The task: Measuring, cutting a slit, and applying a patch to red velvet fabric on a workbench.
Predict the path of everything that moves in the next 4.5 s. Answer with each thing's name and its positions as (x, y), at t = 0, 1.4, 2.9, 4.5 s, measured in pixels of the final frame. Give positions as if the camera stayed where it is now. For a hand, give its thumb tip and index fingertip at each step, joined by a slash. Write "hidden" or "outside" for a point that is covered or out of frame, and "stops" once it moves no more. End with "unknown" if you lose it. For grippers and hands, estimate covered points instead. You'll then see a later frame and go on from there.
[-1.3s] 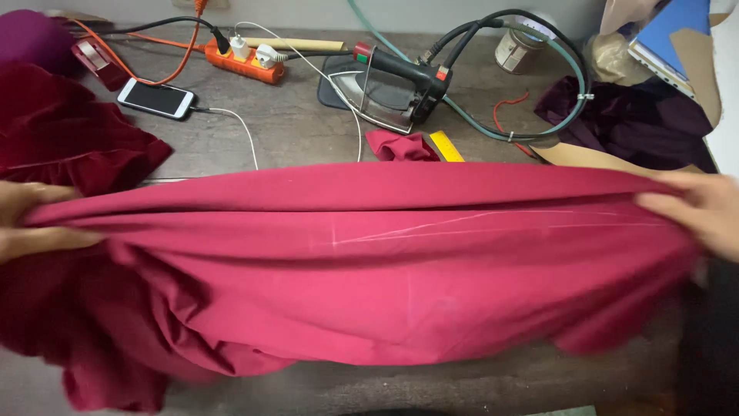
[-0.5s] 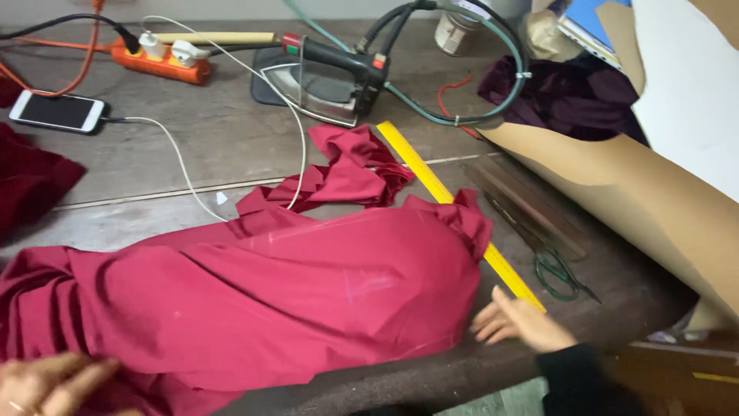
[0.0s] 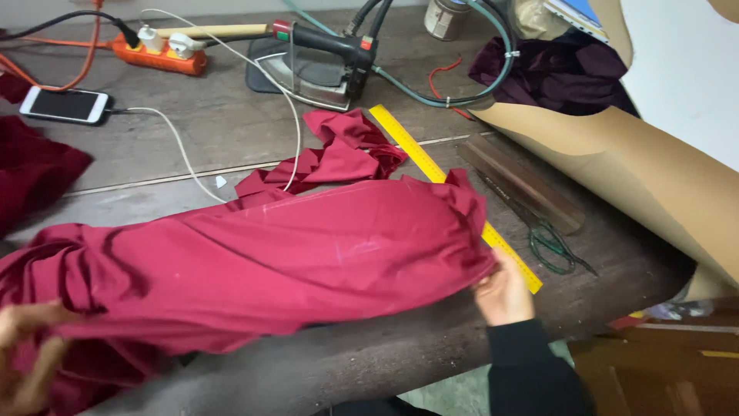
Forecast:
red velvet garment piece with chalk marks: (260, 268) (231, 251) (233, 273) (219, 288)
blue padded sleeve ironing board: hidden (328, 284) (391, 303) (391, 303)
left hand: (63, 334)/(65, 320) (203, 346)/(163, 320) (136, 368)/(156, 374) unknown
right hand: (492, 244)/(487, 249) (288, 264)/(290, 260) (448, 286)/(424, 258) (462, 350)/(456, 336)

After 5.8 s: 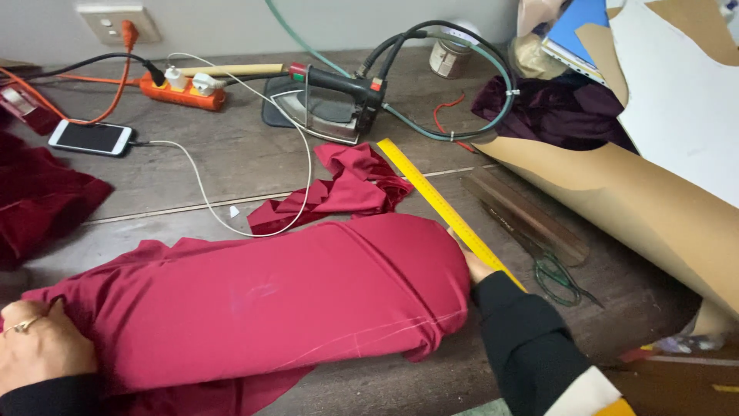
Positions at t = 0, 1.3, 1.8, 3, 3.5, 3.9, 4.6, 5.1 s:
red velvet garment piece with chalk marks: (260, 306) (275, 296) (251, 306) (264, 302) (261, 305) stops
left hand: (57, 306)/(47, 319) (45, 238)/(45, 243) (37, 282)/(35, 300) (49, 280)/(27, 293) stops
right hand: (465, 219)/(453, 231) (501, 175)/(499, 186) (434, 306)/(451, 327) (460, 262)/(464, 262) (439, 284)/(454, 261) (438, 281)/(437, 275) (437, 282)/(439, 279) (436, 281)/(441, 281)

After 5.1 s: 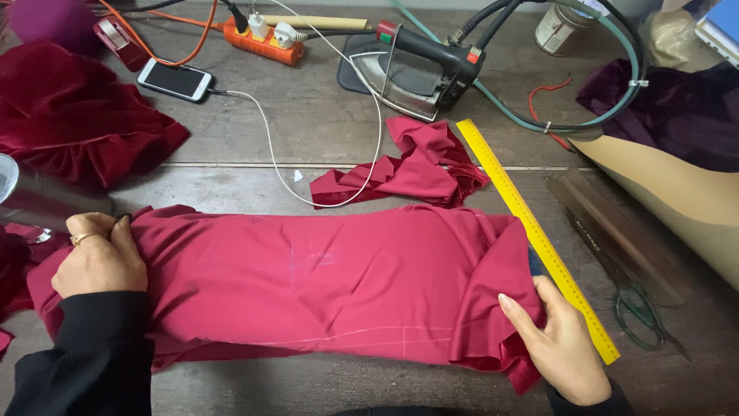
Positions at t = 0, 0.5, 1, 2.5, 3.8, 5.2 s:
red velvet garment piece with chalk marks: (309, 284) (309, 284) (309, 283) (364, 270) (361, 312) (252, 300)
small black patch: (122, 216) (123, 216) (123, 216) (332, 142) (370, 100) (370, 100)
left hand: (123, 221)/(103, 227) (123, 220)/(104, 226) (123, 220)/(104, 228) (330, 143)/(329, 142) (443, 295)/(485, 218) (29, 353)/(48, 295)
right hand: (503, 299)/(507, 300) (503, 298)/(506, 300) (502, 295)/(505, 298) (537, 256)/(527, 252) (530, 270)/(525, 270) outside/(509, 414)

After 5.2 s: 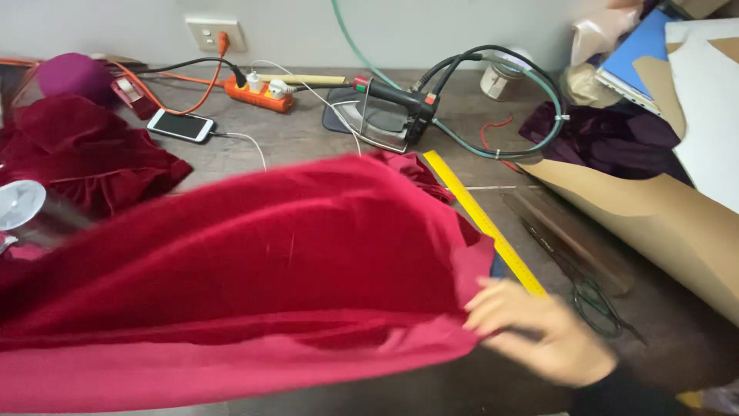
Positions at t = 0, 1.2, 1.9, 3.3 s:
red velvet garment piece with chalk marks: (254, 289) (302, 285) (331, 285) (331, 285)
left hand: (46, 343)/(69, 288) (159, 275)/(131, 256) (209, 340)/(177, 323) (305, 310)/(294, 291)
right hand: (485, 342)/(474, 337) (558, 303)/(558, 309) (510, 268)/(507, 268) (567, 284)/(569, 266)

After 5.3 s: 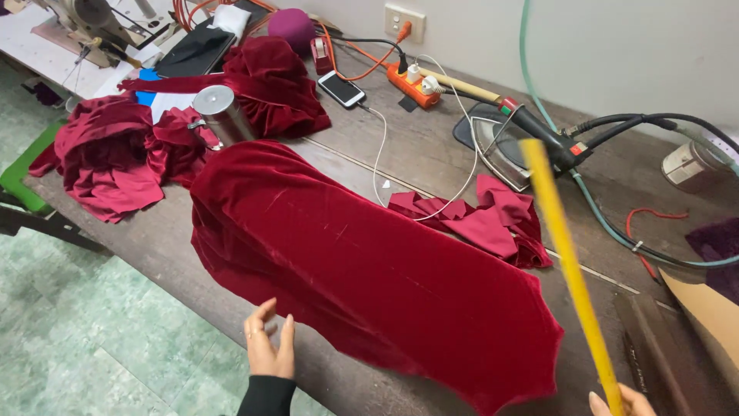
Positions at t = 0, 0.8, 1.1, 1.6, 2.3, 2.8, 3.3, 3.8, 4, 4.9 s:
red velvet garment piece with chalk marks: (369, 277) (369, 277) (369, 277) (369, 277) (369, 277) (369, 277) (369, 277) (351, 253) (344, 251) (360, 250)
yellow ruler: hidden (425, 304) (400, 297) (402, 294) (411, 299) (414, 305) (574, 292) (548, 308) stops
green-handled tailor's scissors: (639, 372) (639, 372) (639, 372) (639, 372) (639, 372) (639, 372) (639, 372) (639, 372) (639, 372) (690, 413)
left hand: (289, 319)/(274, 300) (316, 248)/(311, 227) (313, 250)/(309, 227) (306, 253)/(305, 229) (310, 252)/(308, 227) (313, 251)/(310, 226) (332, 270)/(333, 245) (271, 225)/(280, 195) (263, 217)/(274, 189) (448, 364)/(470, 347)

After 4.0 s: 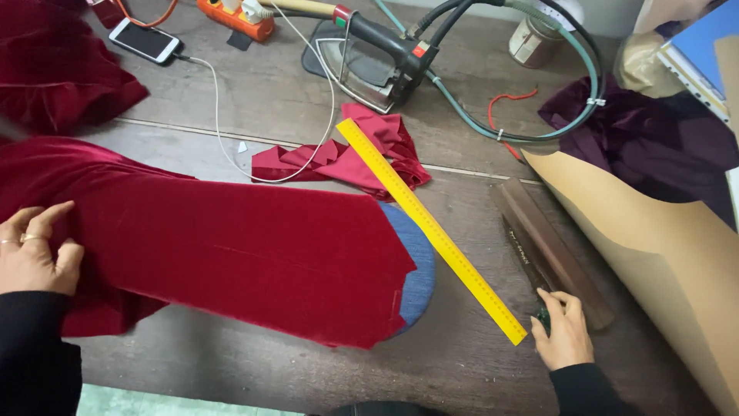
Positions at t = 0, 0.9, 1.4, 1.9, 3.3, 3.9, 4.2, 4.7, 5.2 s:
green-handled tailor's scissors: (532, 280) (535, 292) (527, 295) (547, 266) (442, 360) (380, 364) (354, 359) (393, 340) (415, 334)
left hand: (68, 244)/(67, 205) (326, 332)/(339, 309) (326, 330)/(340, 311) (324, 333)/(335, 314) (321, 355)/(340, 325) (318, 354)/(339, 327) (320, 355)/(341, 325) (317, 350)/(340, 322) (327, 358)/(353, 325)
right hand: (533, 321)/(541, 291) (555, 347)/(560, 306) (544, 334)/(548, 296) (554, 277)/(566, 266) (568, 352)/(563, 356) (521, 345)/(528, 347) (518, 339)/(523, 345) (517, 339)/(529, 338) (518, 338)/(528, 336)

